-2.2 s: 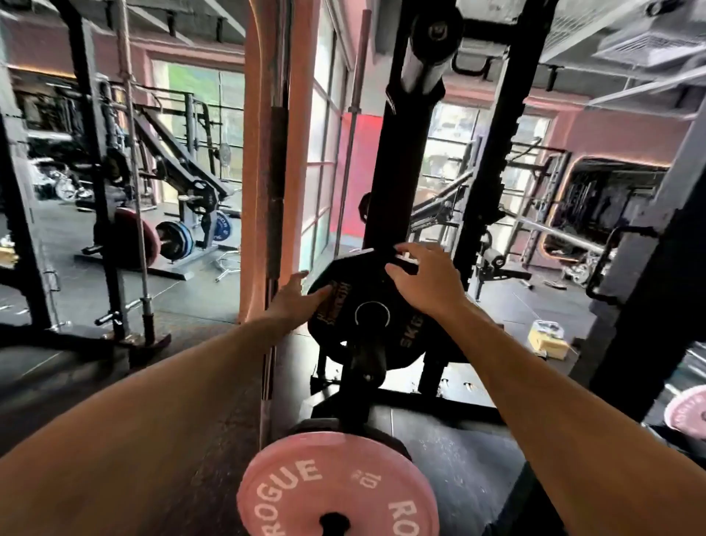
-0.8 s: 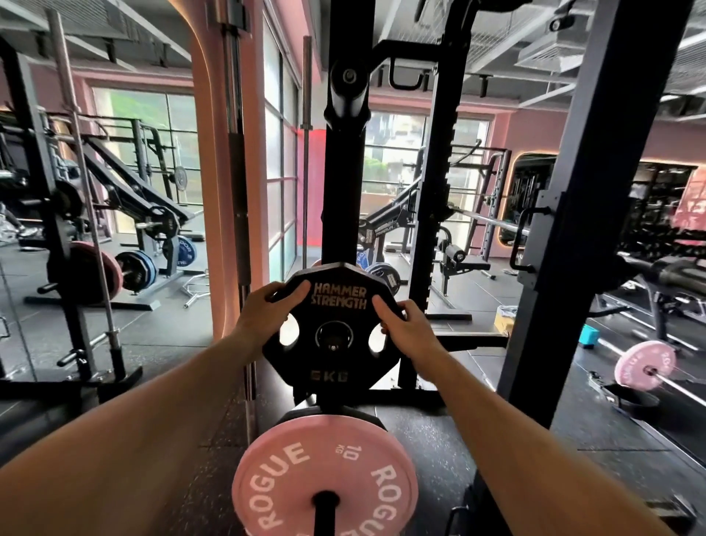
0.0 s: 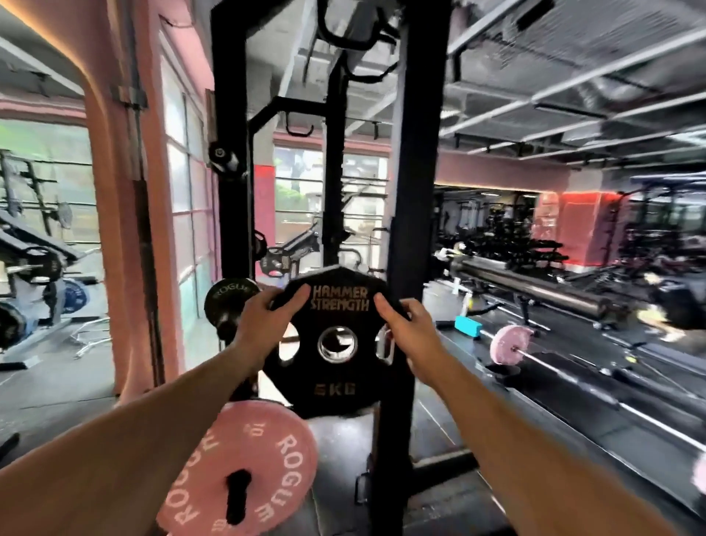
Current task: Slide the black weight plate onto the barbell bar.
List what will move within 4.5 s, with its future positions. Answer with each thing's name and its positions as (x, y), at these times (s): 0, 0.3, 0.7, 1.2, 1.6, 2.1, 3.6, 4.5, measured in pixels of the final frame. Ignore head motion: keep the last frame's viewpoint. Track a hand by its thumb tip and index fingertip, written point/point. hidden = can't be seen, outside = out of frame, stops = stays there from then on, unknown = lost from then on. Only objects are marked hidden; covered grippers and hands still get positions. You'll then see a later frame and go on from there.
black 5 kg Hammer Strength plate: (336, 343) (445, 362) (597, 385) (604, 323) (593, 313) (566, 307) (458, 269) (455, 270)
left hand: (307, 288)/(305, 296) (429, 301)/(420, 316) (585, 312)/(566, 327) (609, 271)/(582, 280) (604, 267)/(580, 276) (584, 260)/(557, 279) (459, 243)/(449, 249) (452, 266)/(449, 267)
right hand: (374, 295)/(383, 313) (509, 319)/(512, 337) (676, 336)/(676, 358) (675, 279)/(655, 295) (658, 272)/(634, 284) (616, 268)/(601, 280) (483, 249)/(483, 248) (506, 252)/(504, 254)

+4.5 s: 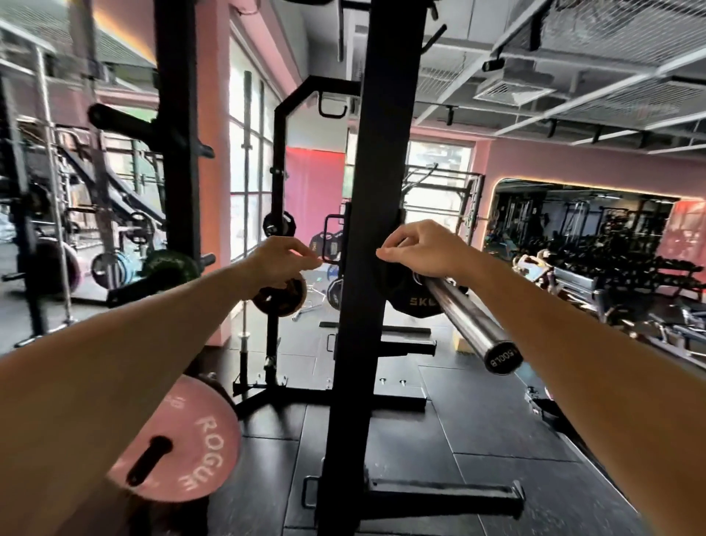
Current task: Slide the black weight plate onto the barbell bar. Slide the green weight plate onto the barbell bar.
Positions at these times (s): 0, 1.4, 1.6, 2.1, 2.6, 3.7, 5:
green Rogue plate: (169, 274) (169, 274) (170, 274) (146, 286) (105, 302) (495, 366) (463, 311)
left hand: (316, 262)/(310, 262) (153, 270)/(152, 253) (153, 268)/(154, 258) (126, 271)/(127, 269) (86, 284)/(87, 282) (464, 332)/(460, 323) (442, 300)/(433, 288)
right hand: (371, 250)/(377, 254) (179, 279)/(202, 260) (175, 276)/(197, 263) (160, 281)/(175, 277) (131, 299)/(142, 293) (537, 367)/(548, 363) (488, 304)/(497, 290)

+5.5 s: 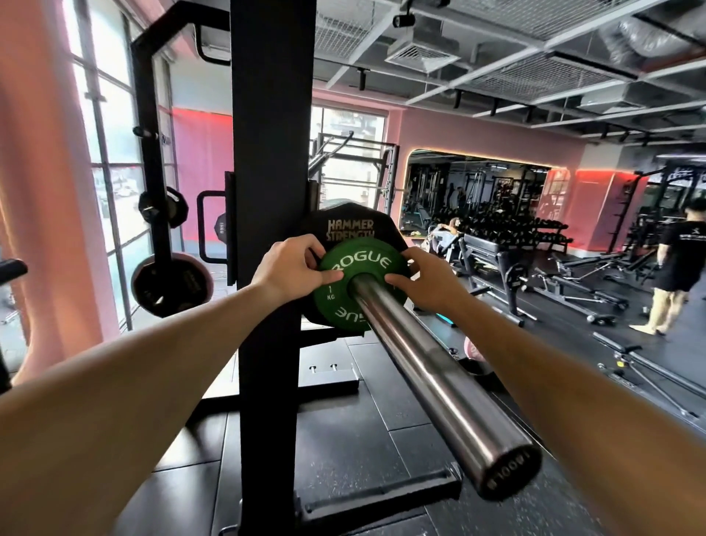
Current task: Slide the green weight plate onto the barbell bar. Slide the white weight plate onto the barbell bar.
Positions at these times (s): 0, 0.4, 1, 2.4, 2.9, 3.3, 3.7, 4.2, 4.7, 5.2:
green Rogue plate: (362, 285) (354, 276) (352, 272) (353, 266) stops
small white Rogue plate: outside outside outside outside outside outside outside outside outside (366, 409)
left hand: (344, 276)/(324, 263) (337, 264)/(309, 262) (324, 269)/(318, 266) outside outside outside outside outside outside (332, 394)/(305, 408)
right hand: (387, 276)/(397, 262) (376, 266)/(391, 250) (381, 271)/(383, 269) outside outside outside outside outside outside (428, 426)/(407, 408)

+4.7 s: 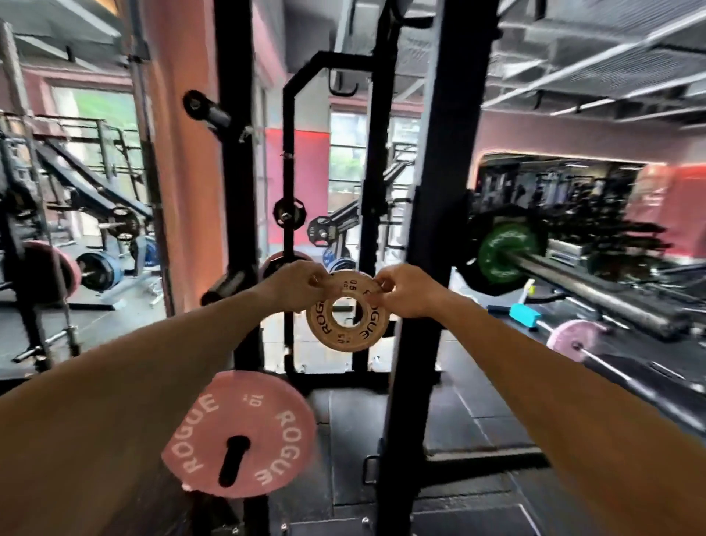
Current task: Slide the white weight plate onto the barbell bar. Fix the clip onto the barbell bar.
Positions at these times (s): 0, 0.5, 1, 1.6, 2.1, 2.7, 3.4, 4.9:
small white Rogue plate: (347, 311) (601, 320) (675, 327) (636, 302) (562, 271) (520, 252) (535, 249) hidden
left hand: (347, 290)/(335, 292) (574, 293)/(560, 299) (646, 305)/(633, 304) (617, 287)/(599, 284) (551, 257)/(535, 253) (512, 243)/(494, 235) (511, 252)/(500, 241) (186, 258)/(178, 247)
right hand: (376, 302)/(381, 299) (637, 301)/(620, 297) (697, 304)/(688, 297) (641, 282)/(635, 275) (574, 260)/(569, 254) (529, 246)/(530, 238) (549, 243)/(547, 237) (243, 262)/(247, 251)

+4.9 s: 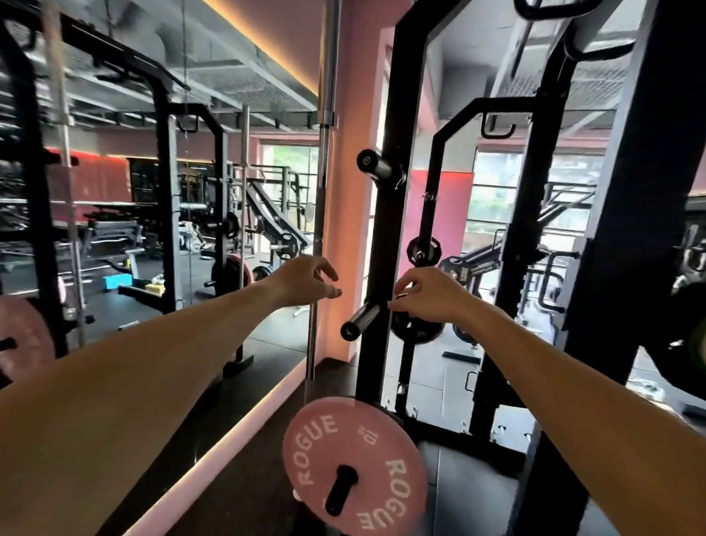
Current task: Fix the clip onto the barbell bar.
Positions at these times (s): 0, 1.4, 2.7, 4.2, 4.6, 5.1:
black barbell clip: (393, 178) (389, 179) (548, 273) outside outside outside
left hand: (341, 293)/(336, 282) (377, 201)/(380, 179) (535, 270)/(539, 249) outside outside outside
right hand: (388, 305)/(393, 295) (380, 193)/(395, 171) (572, 239)/(561, 252) outside outside outside

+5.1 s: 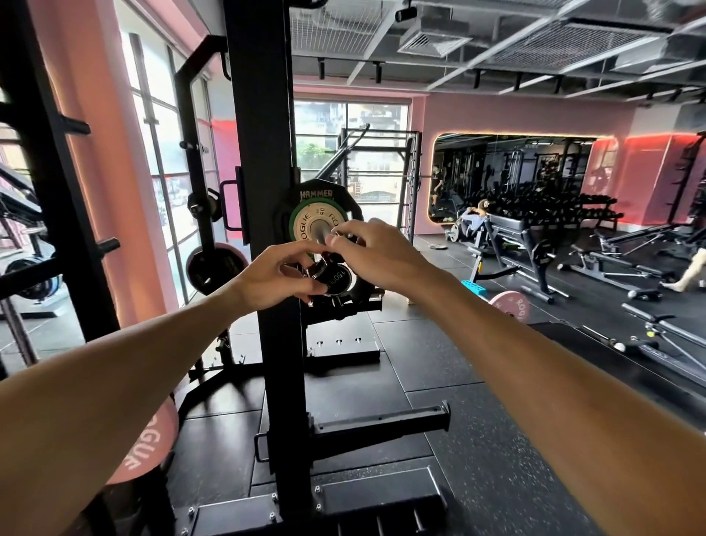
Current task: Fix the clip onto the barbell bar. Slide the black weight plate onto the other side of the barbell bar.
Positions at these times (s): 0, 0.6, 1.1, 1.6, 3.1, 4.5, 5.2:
black barbell clip: (338, 273) (328, 258) (321, 234) (318, 224) (318, 224) hidden hidden
left hand: (318, 290)/(330, 252) (317, 259)/(319, 241) (312, 241)/(310, 232) (311, 230)/(306, 224) (334, 212)/(332, 210) (528, 247)/(522, 246) (493, 223)/(491, 221)
right hand: (329, 232)/(332, 226) (335, 220)/(333, 226) (325, 209)/(323, 221) (313, 200)/(324, 215) (373, 230)/(377, 231) (562, 248)/(563, 248) (519, 221)/(515, 220)

